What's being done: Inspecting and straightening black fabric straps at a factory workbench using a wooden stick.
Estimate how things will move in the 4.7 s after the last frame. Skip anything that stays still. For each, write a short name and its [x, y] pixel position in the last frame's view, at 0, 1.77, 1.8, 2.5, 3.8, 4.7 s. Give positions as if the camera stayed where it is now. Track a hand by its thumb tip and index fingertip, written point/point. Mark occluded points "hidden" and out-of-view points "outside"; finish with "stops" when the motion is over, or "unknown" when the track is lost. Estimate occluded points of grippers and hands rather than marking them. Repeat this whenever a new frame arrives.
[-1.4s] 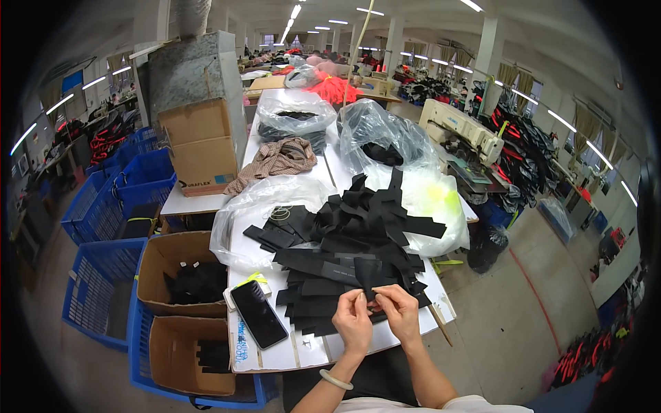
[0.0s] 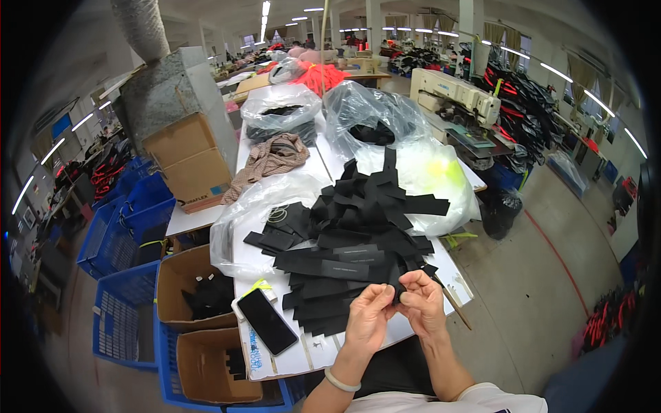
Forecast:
black fabric sleeve with printed text: [396, 287] [360, 319] [360, 315] [370, 319] [377, 332] [360, 331]
left hand: [391, 290]/[390, 294] [351, 311]/[353, 317] [353, 312]/[354, 314] [356, 319]/[355, 321] [360, 340]/[369, 324] [353, 316]/[360, 312]
right hand: [405, 293]/[406, 279] [373, 324]/[363, 303] [373, 321]/[365, 301] [377, 328]/[375, 319] [401, 326]/[397, 324] [368, 333]/[371, 357]

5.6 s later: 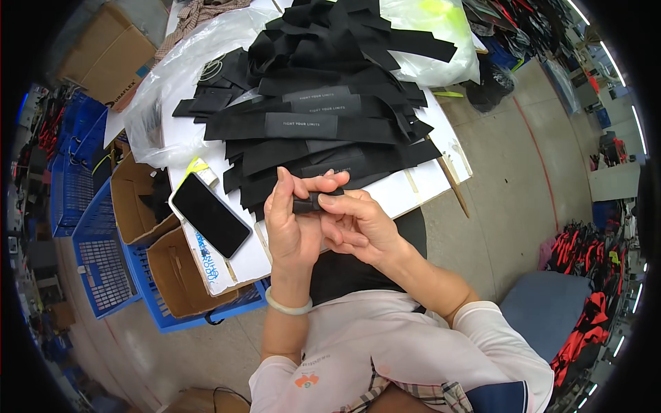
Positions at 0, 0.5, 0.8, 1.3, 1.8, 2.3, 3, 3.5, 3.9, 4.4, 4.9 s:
black fabric sleeve with printed text: [313, 202] [290, 205] [317, 195] [311, 202] [284, 190] [307, 177] [324, 176] [340, 163] [307, 153] [259, 122] [212, 112]
wooden stick: [450, 182] [450, 182] [450, 182] [450, 182] [450, 182] [450, 182] [450, 182] [447, 151] [390, 208] [346, 207] [324, 171]
left hand: [274, 170]/[299, 196] [294, 189]/[312, 223] [281, 166]/[319, 191] [287, 170]/[317, 193] [319, 173]/[338, 181] [340, 155]/[364, 187] [322, 129]/[336, 167] [319, 119]/[337, 158] [281, 113]/[304, 143] [262, 107]/[295, 153] [267, 90]/[269, 135]
right hand: [327, 193]/[330, 220] [307, 221]/[294, 237] [328, 196]/[329, 217] [330, 203]/[328, 200] [327, 251]/[302, 207] [334, 213]/[326, 192] [338, 202]/[335, 192] [471, 205]/[469, 197] [461, 267]/[455, 248] [405, 259]/[391, 240] [400, 232]/[386, 212]

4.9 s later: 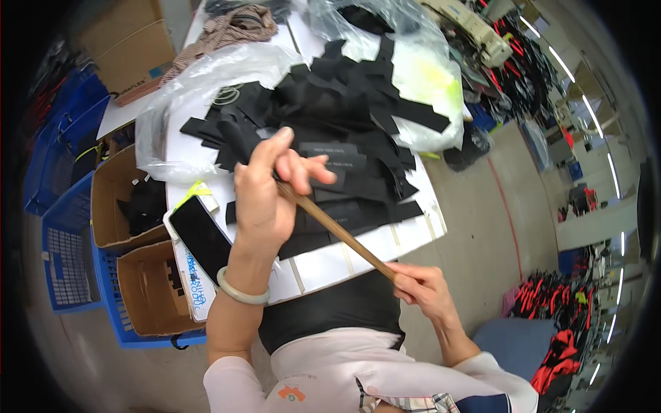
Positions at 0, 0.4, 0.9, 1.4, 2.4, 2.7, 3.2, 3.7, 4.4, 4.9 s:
black fabric sleeve with printed text: [246, 145] [265, 139] [308, 157] [284, 146] [383, 244] [348, 254] [303, 261] [311, 259] [278, 188] [302, 89]
wooden stick: [322, 217] [327, 201] [340, 205] [435, 257] [432, 235] [431, 227] stops
long black fabric strap: hidden hidden hidden hidden hidden hidden hidden [320, 110] [334, 54] [491, 67]
left hand: [299, 137]/[296, 179] [284, 134]/[322, 172] [294, 156]/[333, 171] [285, 149]/[302, 158] [382, 267]/[389, 279] [364, 249]/[379, 255] [319, 258]/[339, 255] [327, 259]/[346, 253] [303, 165]/[320, 152] [352, 90]/[360, 77]
right hand: [385, 275]/[373, 258] [385, 262]/[371, 251] [384, 269]/[366, 259] [441, 294]/[435, 285] [382, 220]/[391, 221] [343, 227]/[350, 226] [281, 67]/[282, 62] [326, 128]/[329, 123] [342, 29]/[343, 30] [506, 38]/[510, 41]

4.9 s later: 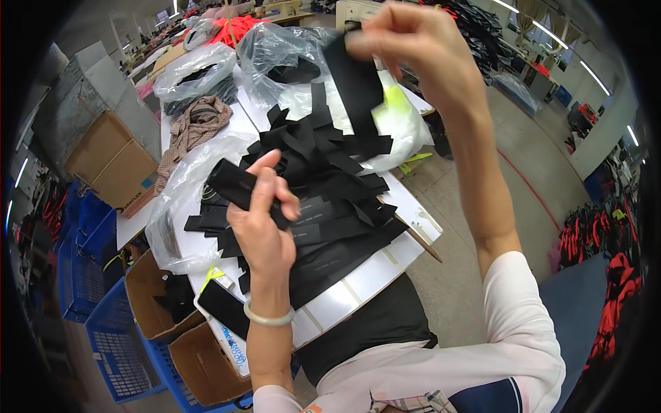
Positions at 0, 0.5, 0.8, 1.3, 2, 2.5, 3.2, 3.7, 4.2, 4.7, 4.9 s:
black fabric sleeve with printed text: [240, 188] [347, 266] [331, 269] [340, 268] [313, 267] [313, 278] [298, 279] [302, 263] [329, 290] [324, 290] [309, 291]
long black fabric strap: [357, 93] [395, 272] [369, 269] [388, 267] [363, 268] [350, 282] [353, 294] [347, 301] [369, 312] [368, 312] [357, 313]
left hand: [271, 173]/[278, 156] [381, 267]/[382, 264] [358, 270]/[359, 270] [368, 269]/[369, 271] [335, 262]/[339, 266] [317, 261]/[324, 262] [313, 265]/[310, 263] [320, 260]/[320, 255] [353, 277]/[362, 278] [347, 279]/[358, 283] [337, 280]/[348, 286]
right hand: [353, 58]/[363, 54] [389, 272]/[392, 266] [375, 284]/[371, 272] [382, 284]/[382, 274] [368, 278]/[369, 270] [364, 289]/[369, 287] [349, 308]/[340, 289] [358, 309]/[351, 298] [358, 316]/[358, 305] [355, 322]/[356, 310] [346, 324]/[345, 311]

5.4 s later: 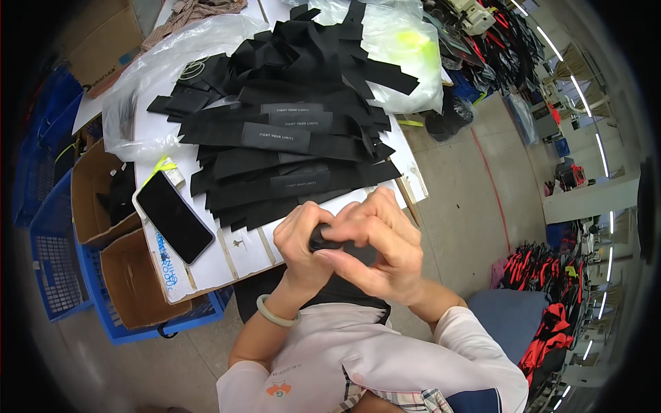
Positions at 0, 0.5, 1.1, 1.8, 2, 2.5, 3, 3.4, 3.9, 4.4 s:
black fabric sleeve with printed text: [320, 240] [326, 236] [333, 242] [369, 290] [361, 243] [355, 252] [336, 248] [350, 265] [355, 276] [355, 275]
long black fabric strap: [351, 248] [341, 233] [358, 234] [362, 253] [376, 208] [362, 231] [375, 253] [391, 275] [374, 280] [393, 289]
left hand: [347, 215]/[327, 227] [352, 217]/[329, 230] [367, 236]/[346, 241] [375, 341]/[372, 323] [376, 256]/[364, 247] [378, 274]/[373, 266] [358, 243]/[342, 236] [360, 265]/[352, 254] [358, 262]/[349, 259] [378, 272]/[378, 259]
right hand: [324, 258]/[334, 230] [350, 234]/[361, 230] [379, 233]/[375, 217] [368, 278]/[386, 256] [365, 221]/[392, 225] [381, 247]/[376, 229] [366, 265]/[368, 237] [380, 268]/[373, 250] [359, 297]/[361, 268] [394, 284]/[390, 267]

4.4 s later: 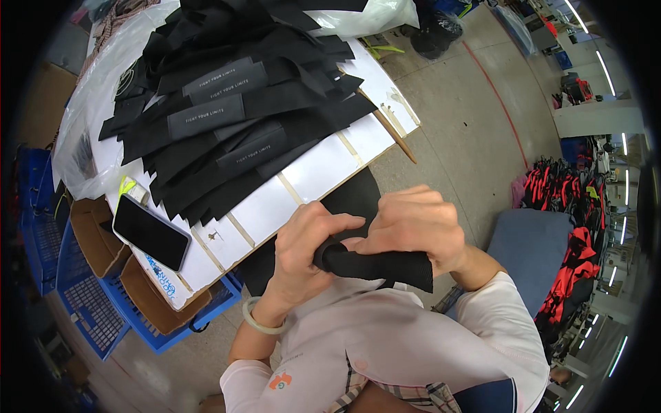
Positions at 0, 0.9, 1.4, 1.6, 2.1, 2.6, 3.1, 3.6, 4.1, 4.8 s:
black fabric sleeve with printed text: [326, 256] [330, 202] [321, 169] [325, 173] [250, 143] [257, 159] [248, 160] [226, 89] [216, 97] [216, 97]
long black fabric strap: [378, 266] [319, 146] [314, 100] [320, 119] [240, 110] [262, 132] [240, 140] [239, 92] [233, 99] [233, 99]
black fabric sleeve: hidden hidden hidden hidden hidden hidden hidden hidden [128, 102] [129, 79]
left hand: [362, 241]/[356, 227] [353, 204]/[373, 210] [330, 181]/[348, 182] [335, 187]/[349, 187] [271, 150]/[295, 132] [222, 122]/[246, 108] [198, 142]/[225, 111] [257, 113]/[230, 84] [253, 120]/[230, 95] [229, 117]/[209, 96]
right hand: [375, 264]/[365, 243] [317, 81]/[353, 116] [299, 125]/[303, 121] [298, 74]/[294, 79] [325, 153]/[330, 157] [323, 192]/[341, 208] [283, 155]/[293, 152] [253, 80]/[272, 64] [138, 117]/[135, 111] [141, 66]/[144, 71]

